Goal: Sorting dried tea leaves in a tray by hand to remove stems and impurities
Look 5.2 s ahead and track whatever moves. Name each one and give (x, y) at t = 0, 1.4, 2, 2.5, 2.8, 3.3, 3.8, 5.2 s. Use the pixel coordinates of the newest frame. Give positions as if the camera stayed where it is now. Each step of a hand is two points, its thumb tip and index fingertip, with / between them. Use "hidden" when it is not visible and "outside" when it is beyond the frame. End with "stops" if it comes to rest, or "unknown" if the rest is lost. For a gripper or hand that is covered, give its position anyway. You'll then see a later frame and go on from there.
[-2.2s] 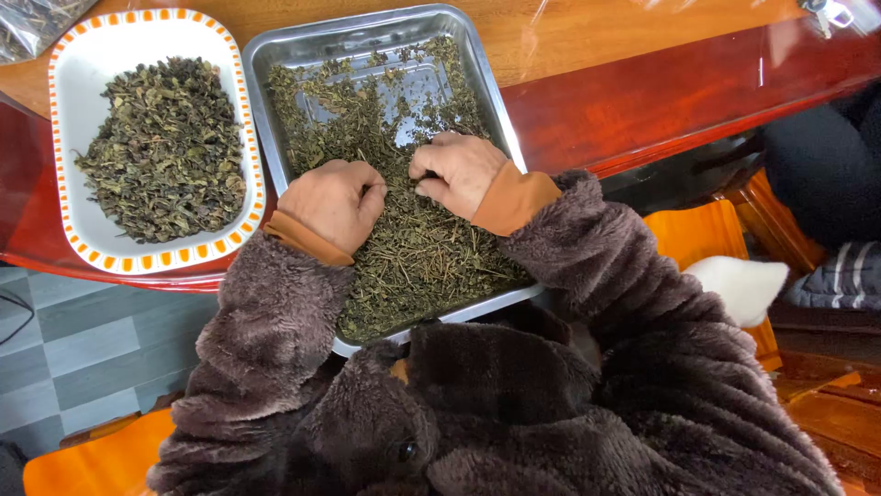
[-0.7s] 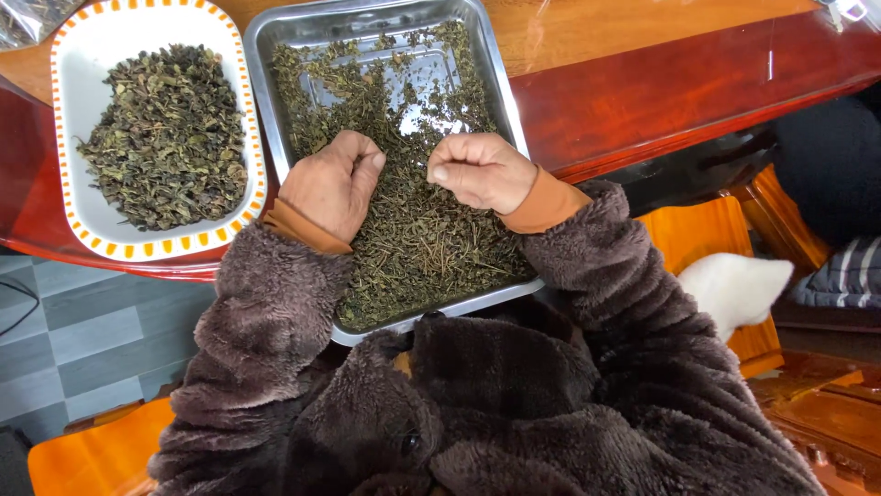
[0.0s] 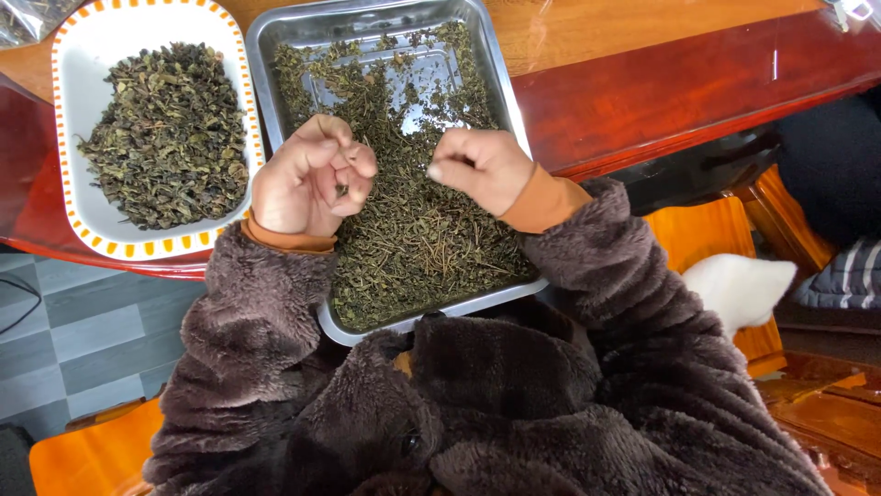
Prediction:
left hand: (334, 145)/(345, 140) (388, 174)/(389, 171) (384, 150)/(396, 152) (387, 166)/(376, 163) (387, 168)/(379, 164) (380, 167)/(386, 159) (381, 171)/(387, 162) (349, 162)/(357, 160)
right hand: (431, 165)/(435, 172) (435, 151)/(436, 155) (438, 162)/(428, 165) (412, 195)/(412, 186) (416, 190)/(419, 194) (479, 136)/(471, 143) (457, 163)/(458, 172) (436, 131)/(460, 148)

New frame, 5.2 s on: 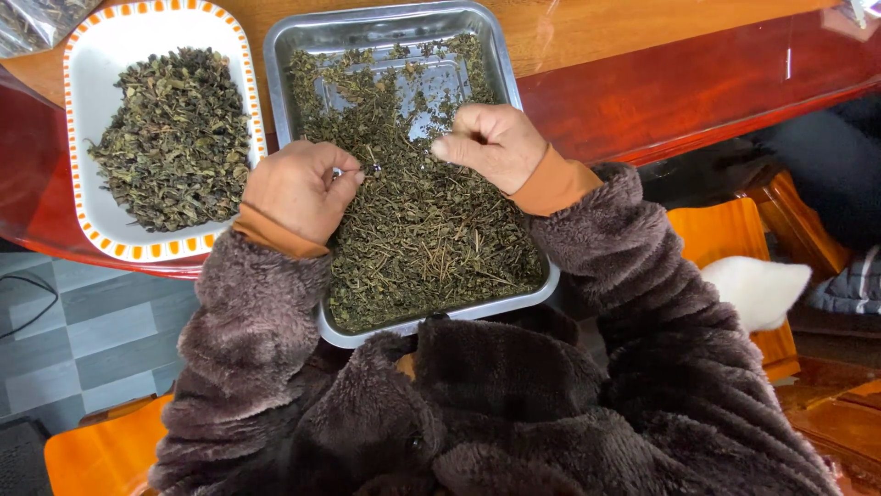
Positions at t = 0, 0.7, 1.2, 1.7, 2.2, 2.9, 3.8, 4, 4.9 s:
pile of dried tea leaves and stems: (413, 211) (413, 211) (413, 211) (413, 211) (413, 211) (392, 201) (413, 194) (412, 195) (400, 198)
left hand: (351, 167)/(359, 164) (345, 183)/(350, 180) (350, 182)/(355, 180) (350, 180)/(356, 179) (354, 179)/(361, 179) (374, 209)/(364, 191) (397, 228)/(392, 222) (395, 218)/(391, 229) (354, 211)/(350, 197)
right hand: (438, 136)/(461, 153) (443, 174)/(443, 179) (454, 151)/(453, 154) (428, 181)/(437, 182) (441, 153)/(452, 170) (419, 252)/(402, 249) (448, 178)/(434, 170) (447, 179)/(434, 172) (411, 199)/(416, 206)

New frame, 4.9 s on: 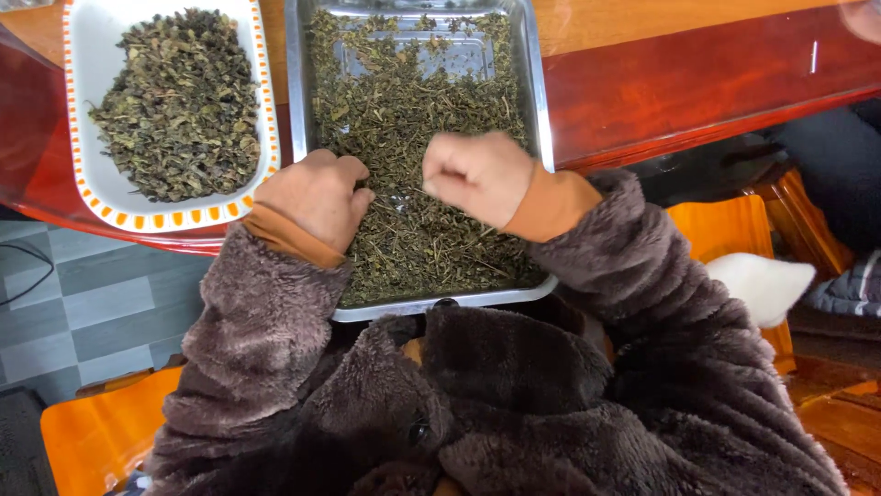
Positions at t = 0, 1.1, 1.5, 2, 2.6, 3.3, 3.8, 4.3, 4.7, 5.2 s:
pile of dried tea leaves and stems: (413, 179) (423, 180) (423, 180) (423, 180) (423, 180) (423, 180) (415, 175) (413, 157) (415, 171) (419, 173)
small bunch of dried tea bits: hidden hidden hidden (493, 169) (504, 157) (521, 139) hidden hidden hidden hidden
left hand: (365, 191)/(362, 175) (372, 146)/(372, 171) (361, 145)/(367, 162) (359, 142)/(363, 159) (299, 141)/(309, 147) (346, 141)/(362, 139) (333, 137)/(344, 127) (332, 140)/(341, 130) (336, 145)/(345, 134) (344, 158)/(355, 148)
right hand: (427, 181)/(431, 188) (464, 169)/(465, 177) (461, 152)/(449, 161) (472, 143)/(460, 154) (426, 125)/(419, 126) (510, 126)/(503, 118) (447, 195)/(435, 195) (395, 231)/(374, 222) (460, 152)/(448, 137) (480, 162)/(479, 156)

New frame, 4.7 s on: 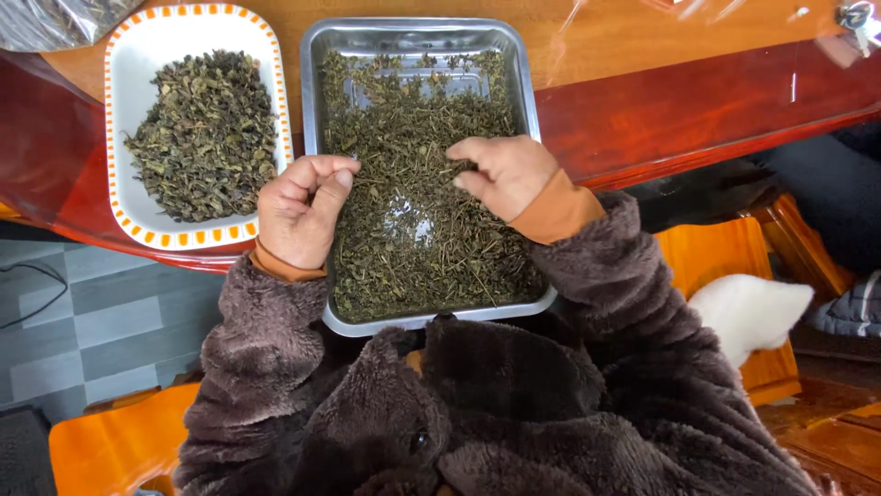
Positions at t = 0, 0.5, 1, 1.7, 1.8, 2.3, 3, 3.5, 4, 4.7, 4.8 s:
pile of dried tea leaves and stems: (418, 193) (423, 194) (433, 200) (433, 200) (433, 200) (433, 200) (434, 188) (436, 183) (440, 181) (454, 162) (454, 162)
left hand: (347, 169)/(356, 159) (354, 180)/(364, 172) (391, 190)/(399, 185) (411, 208)/(404, 210) (408, 207)/(405, 206) (410, 188)/(410, 182) (395, 134)/(399, 120) (395, 142)/(400, 136) (401, 135)/(412, 123) (419, 157)/(408, 166) (420, 157)/(410, 162)
right hand: (460, 175)/(449, 162) (479, 184)/(478, 179) (493, 164)/(472, 160) (479, 154)/(463, 155) (475, 150)/(461, 149) (467, 136)/(454, 138) (442, 132)/(433, 130) (466, 139)/(463, 137) (501, 142)/(504, 147) (491, 144)/(484, 151) (476, 155)/(474, 154)

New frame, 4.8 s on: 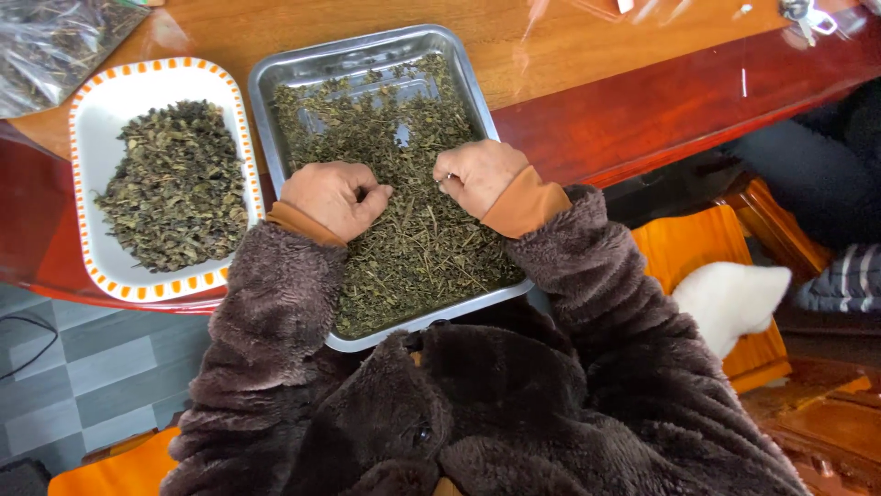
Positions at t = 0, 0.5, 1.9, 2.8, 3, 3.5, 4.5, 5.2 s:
pile of dried tea leaves and stems: (406, 207) (406, 207) (406, 207) (416, 187) (421, 191) (394, 194) (401, 184) (400, 181)
small bunch of dried tea bits: hidden hidden hidden (513, 207) hidden hidden hidden (497, 220)
left hand: (389, 187)/(379, 192) (389, 184)/(383, 193) (426, 224)/(429, 229) (442, 253)/(452, 236) (406, 218)/(408, 206) (395, 228)/(401, 216) (400, 221)/(408, 206) (405, 234)/(402, 230)
right hand: (443, 179)/(441, 178) (435, 194)/(445, 196) (481, 219)/(477, 218) (493, 175)/(489, 180) (480, 205)/(462, 201) (431, 250)/(438, 250) (460, 191)/(465, 203) (482, 196)/(490, 198)

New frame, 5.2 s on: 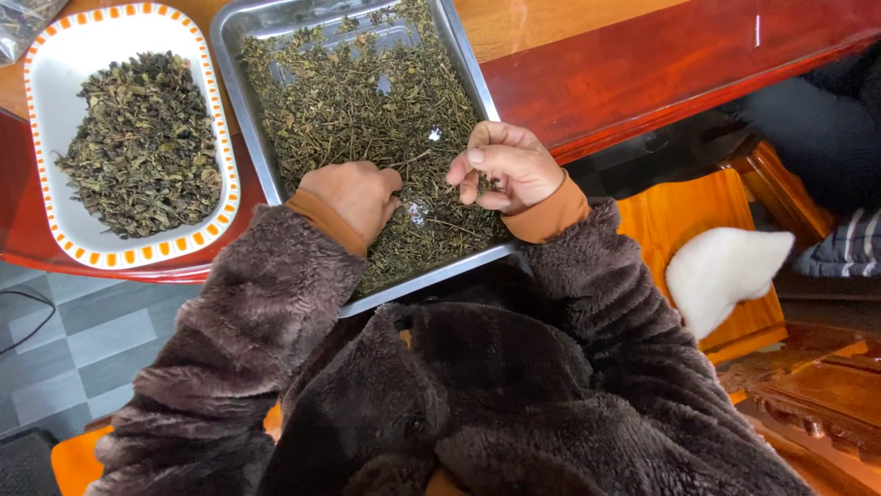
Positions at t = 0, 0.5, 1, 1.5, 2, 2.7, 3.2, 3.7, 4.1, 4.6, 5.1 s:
pile of dried tea leaves and stems: (383, 141) (393, 152) (365, 161) (362, 150) (369, 154) (379, 144) (384, 148) (378, 151) stops
small bunch of dried tea bits: (486, 182) (479, 192) (469, 186) (459, 180) (449, 174) hidden hidden hidden hidden hidden hidden
left hand: (390, 198)/(388, 195) (367, 172)/(373, 176) (281, 167)/(290, 155) (298, 171)/(294, 157) (333, 178)/(335, 168) (378, 190)/(386, 192) (355, 174)/(360, 177) (338, 173)/(326, 153) (369, 182)/(372, 172) (358, 212)/(367, 208) (315, 156)/(307, 151)
right hand: (470, 156)/(478, 158) (449, 164)/(444, 173) (411, 183)/(400, 186) (366, 201)/(357, 204) (413, 136)/(420, 153) (445, 146)/(428, 152) (428, 180)/(431, 191) (417, 157)/(404, 122) (412, 183)/(407, 170) (441, 159)/(431, 159) (414, 214)/(406, 212)

